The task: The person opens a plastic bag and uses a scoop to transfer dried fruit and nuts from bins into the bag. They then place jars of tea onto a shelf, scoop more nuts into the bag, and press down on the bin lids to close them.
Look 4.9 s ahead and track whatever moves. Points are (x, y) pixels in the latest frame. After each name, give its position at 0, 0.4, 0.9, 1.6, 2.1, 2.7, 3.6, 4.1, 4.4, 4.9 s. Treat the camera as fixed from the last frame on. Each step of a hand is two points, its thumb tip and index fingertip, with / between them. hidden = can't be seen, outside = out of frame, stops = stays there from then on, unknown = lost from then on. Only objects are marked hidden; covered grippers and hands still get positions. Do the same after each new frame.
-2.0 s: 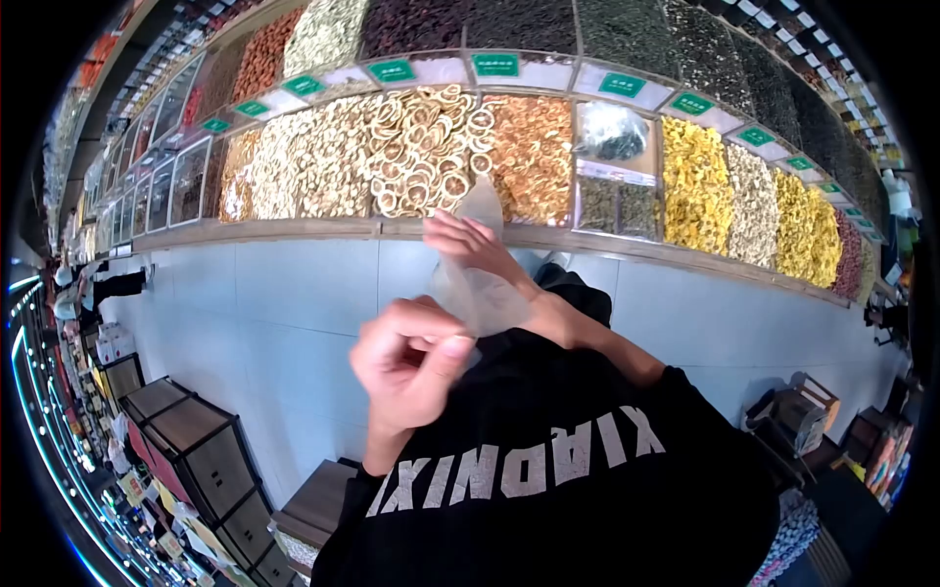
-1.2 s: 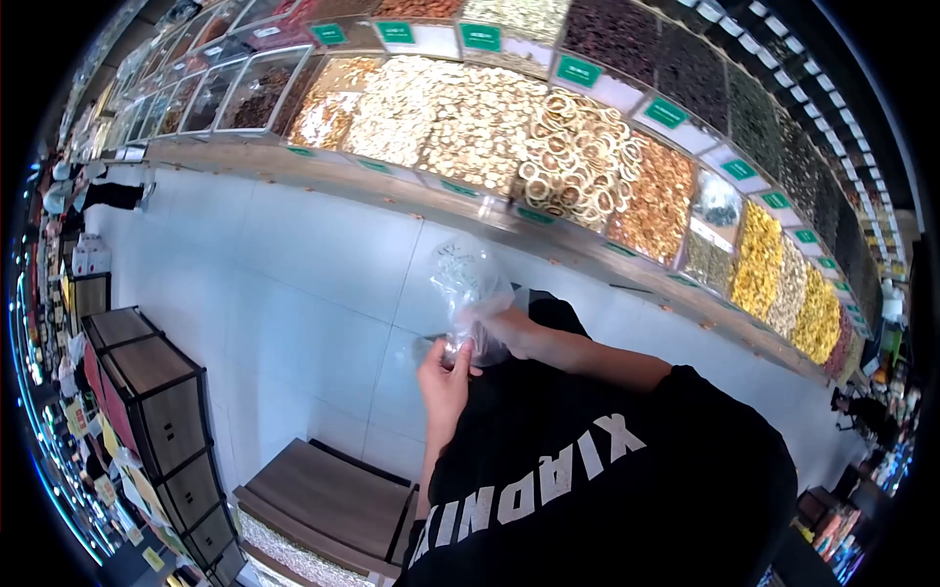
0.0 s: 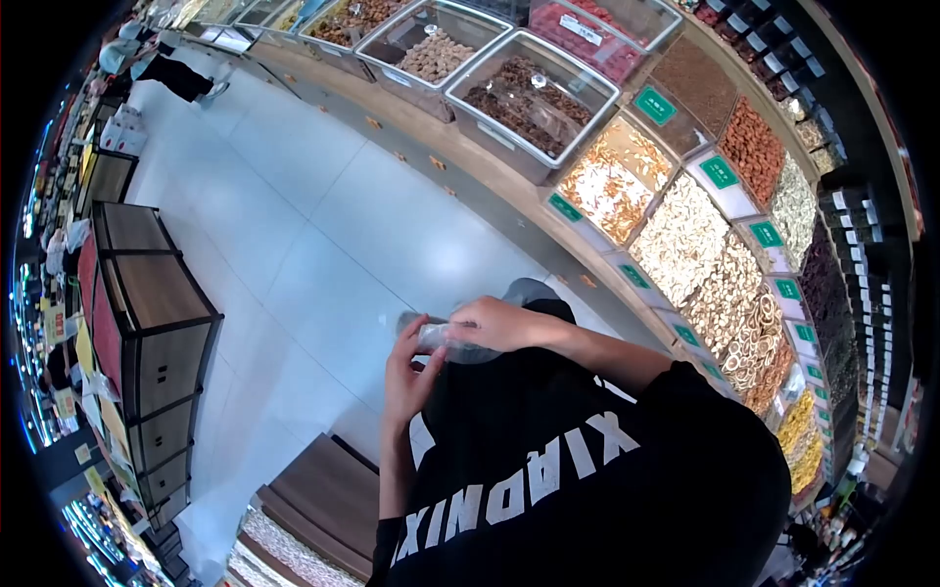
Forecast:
small clear plastic bag with white label: (441, 336) (368, 263) (302, 167) (281, 97) (274, 85) (268, 26) outside outside stops
left hand: (439, 347)/(436, 332) (375, 260)/(375, 279) (302, 167)/(299, 179) (277, 104)/(280, 102) (264, 89)/(266, 86) (257, 22)/(256, 21) outside outside outside (279, 31)/(285, 15)
right hand: (448, 338)/(457, 339) (387, 259)/(397, 229) (328, 157)/(329, 154) (288, 107)/(294, 103) (276, 100)/(285, 95) (263, 21)/(265, 27) outside outside outside (273, 41)/(294, 27)

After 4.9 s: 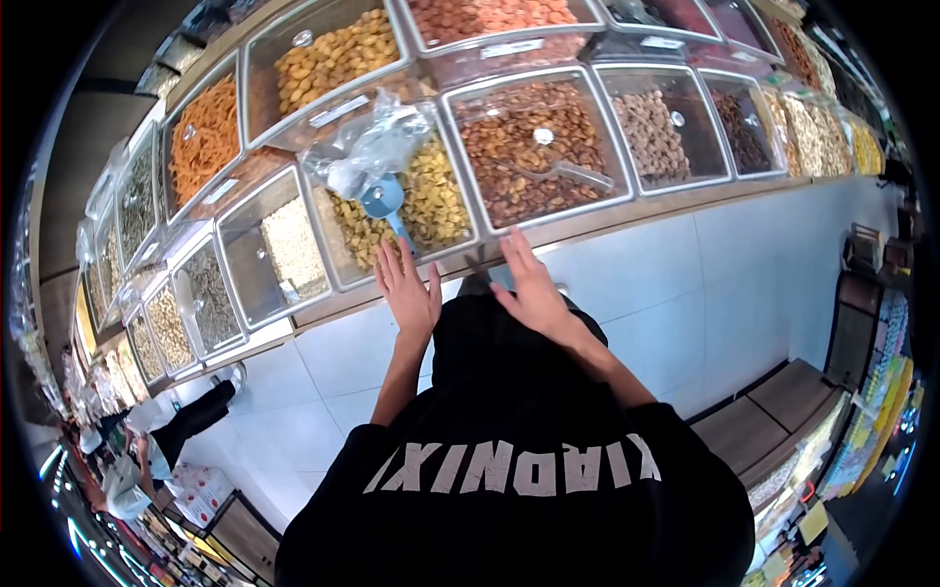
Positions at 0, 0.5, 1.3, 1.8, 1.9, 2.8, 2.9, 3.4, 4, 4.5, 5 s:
left hand: (431, 261)/(398, 236) (574, 292)/(574, 259) (692, 265)/(691, 260) (755, 231)/(746, 225) (765, 229)/(757, 224) (805, 213)/(801, 213) (815, 208)/(812, 208) (849, 201)/(847, 200) (861, 182)/(859, 177) (850, 134)/(843, 119) (862, 161)/(862, 161)
right hand: (497, 279)/(511, 232) (624, 316)/(628, 316) (689, 296)/(684, 301) (703, 344)/(698, 353) (692, 352)/(687, 359) (793, 266)/(789, 270) (798, 273)/(794, 278) (808, 280)/(803, 281) (851, 250)/(848, 251) (862, 181)/(860, 181) (865, 165)/(863, 159)

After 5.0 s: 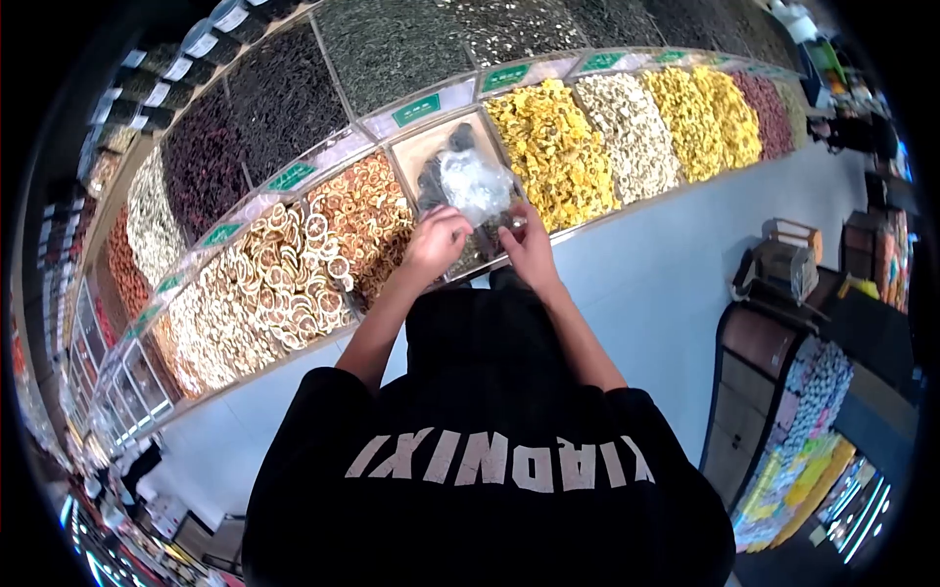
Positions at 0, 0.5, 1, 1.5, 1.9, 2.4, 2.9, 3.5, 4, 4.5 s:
large clear plastic bag for dark dried fruit: (467, 182) (442, 188) (430, 337) (382, 394) (330, 453) (263, 457) (233, 472) (193, 489) (154, 481) (120, 457)
left hand: (462, 234)/(467, 231) (463, 238)/(409, 215) (489, 320)/(467, 300) (454, 396)/(446, 388) (383, 462)/(363, 448) (293, 460)/(291, 450) (230, 476)/(231, 465) (190, 498)/(191, 490) (155, 479)/(157, 474) (119, 454)/(122, 444)
right hand: (502, 231)/(513, 204) (477, 200)/(465, 185) (466, 343)/(429, 299) (420, 404)/(418, 402) (359, 466)/(351, 456) (275, 462)/(273, 459) (238, 467)/(240, 456) (197, 484)/(211, 480) (157, 478)/(166, 475) (151, 426)/(158, 422)

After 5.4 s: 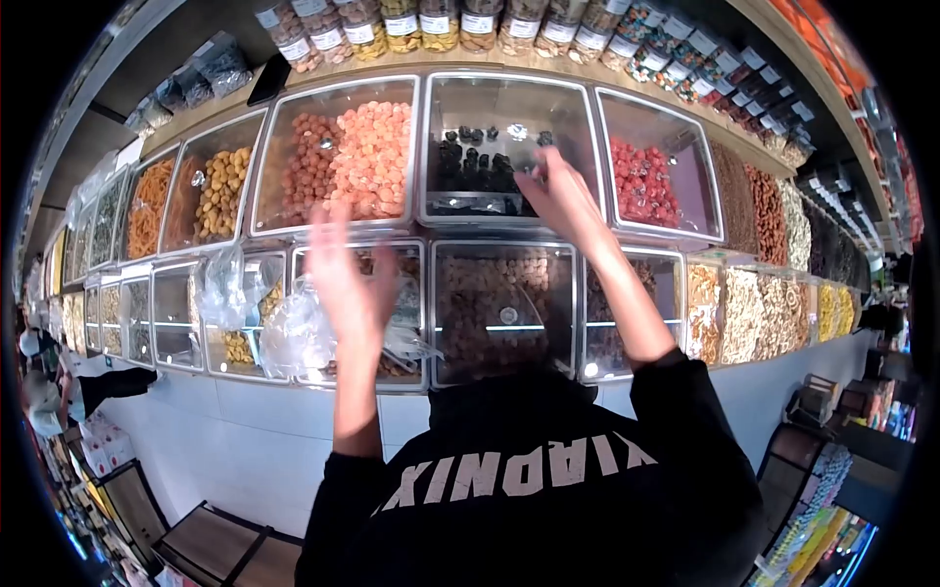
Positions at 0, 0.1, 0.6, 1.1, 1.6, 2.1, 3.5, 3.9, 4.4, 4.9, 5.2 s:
large clear plastic bag for dark dried fruit: (320, 332) (320, 332) (320, 332) (320, 332) (320, 332) (320, 332) (362, 300) (499, 268) (513, 150) (496, 150) (493, 150)
clear bin lid with knob: (511, 144) (511, 144) (510, 146) (597, 220) (633, 338) (595, 312) (586, 310) stops
left hand: (382, 243)/(339, 201) (449, 235)/(424, 184) (458, 232)/(436, 192) (526, 326)/(528, 281) (570, 390)/(564, 382) (553, 361)/(541, 369) (374, 325)/(377, 315) (436, 229)/(458, 212) (488, 147)/(478, 131) (486, 167)/(490, 173) (488, 163)/(485, 174)
right hand: (521, 176)/(539, 161) (503, 139)/(528, 131) (508, 139)/(525, 134) (615, 225)/(636, 219) (636, 342)/(650, 334) (596, 310)/(608, 297) (580, 319)/(605, 303) (563, 310)/(526, 252) (545, 152)/(509, 161) (539, 158)/(523, 158) (523, 168)/(517, 172)

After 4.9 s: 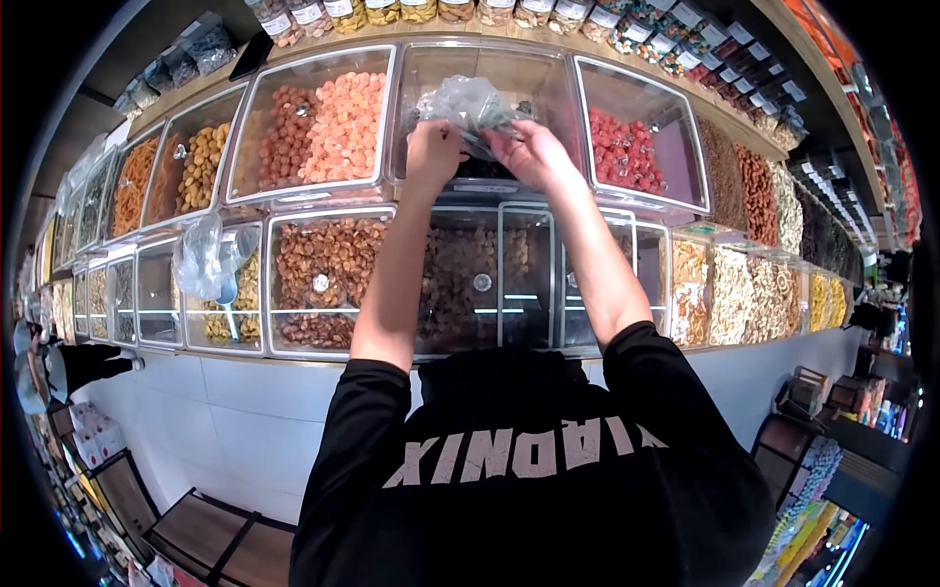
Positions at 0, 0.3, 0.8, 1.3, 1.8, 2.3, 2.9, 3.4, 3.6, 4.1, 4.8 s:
large clear plastic bag for dark dried fruit: (470, 114) (467, 114) (481, 109) (440, 120) (376, 141) (375, 298) (381, 287) stops
clear bin lid with knob: (567, 277) (567, 277) (567, 277) (567, 277) (567, 277) (567, 277) (566, 277) (592, 321) (599, 292) (503, 101) (490, 107)
left hand: (457, 129)/(462, 136) (459, 124)/(457, 136) (414, 89)/(408, 104) unknown
right hand: (513, 120)/(497, 122) (496, 131)/(491, 135) (549, 100)/(545, 108) unknown

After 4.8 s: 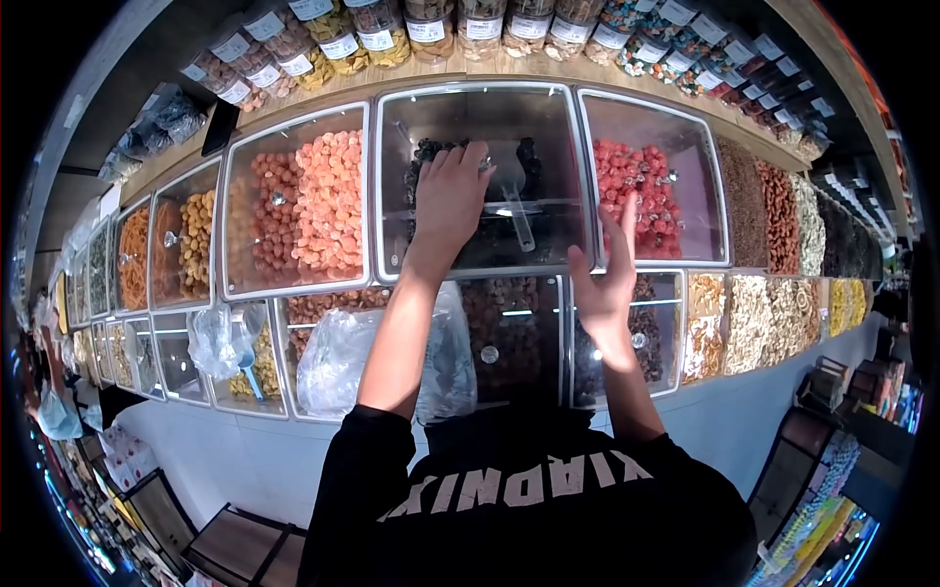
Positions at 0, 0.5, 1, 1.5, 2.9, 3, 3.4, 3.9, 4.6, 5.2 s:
small clear plastic bag with white label: (222, 339) (222, 339) (222, 339) (222, 339) (222, 339) (222, 339) (222, 339) (222, 339) (224, 353) (226, 387)
left hand: (490, 171)/(481, 153) (651, 489)/(711, 435) outside (511, 448)/(498, 436) (406, 467)/(381, 447) (369, 466)/(345, 448) (331, 453)/(319, 441) (269, 445)/(265, 440) (219, 379)/(194, 348) (208, 394)/(198, 373)
right hand: (579, 248)/(603, 205) (552, 249)/(566, 211) (549, 247)/(565, 215) (548, 253)/(563, 216) (498, 400)/(516, 374) (464, 422)/(485, 400) (356, 446)/(355, 428) (219, 388)/(194, 346) (237, 394)/(232, 381) (226, 442)/(222, 399)

